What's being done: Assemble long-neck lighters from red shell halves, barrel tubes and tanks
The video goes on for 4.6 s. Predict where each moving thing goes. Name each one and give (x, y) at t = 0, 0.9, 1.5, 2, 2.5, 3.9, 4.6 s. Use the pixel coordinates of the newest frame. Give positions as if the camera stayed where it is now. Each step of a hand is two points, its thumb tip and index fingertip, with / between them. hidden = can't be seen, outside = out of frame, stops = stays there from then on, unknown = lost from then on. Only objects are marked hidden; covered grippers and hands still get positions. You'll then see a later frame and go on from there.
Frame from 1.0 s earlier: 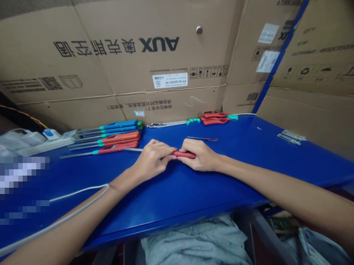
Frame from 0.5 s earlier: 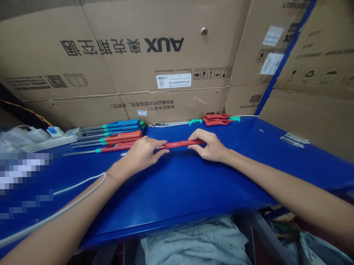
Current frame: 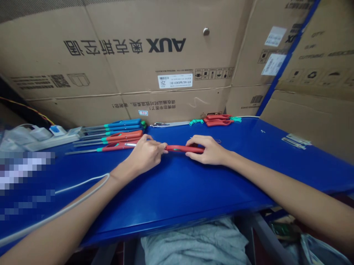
red long-neck lighter: (174, 148) (176, 148) (179, 152) (181, 153) (180, 153) (185, 158) (187, 159)
left hand: (162, 148)/(165, 152) (166, 147)/(169, 147) (172, 151)/(174, 152) (171, 149)/(175, 149) (169, 149)/(175, 149) (179, 157)/(176, 162) (179, 159)/(178, 161)
right hand: (188, 154)/(187, 149) (187, 159)/(184, 149) (188, 163)/(181, 154) (183, 146)/(181, 158) (181, 149)/(181, 158) (187, 131)/(187, 128) (187, 132)/(186, 128)

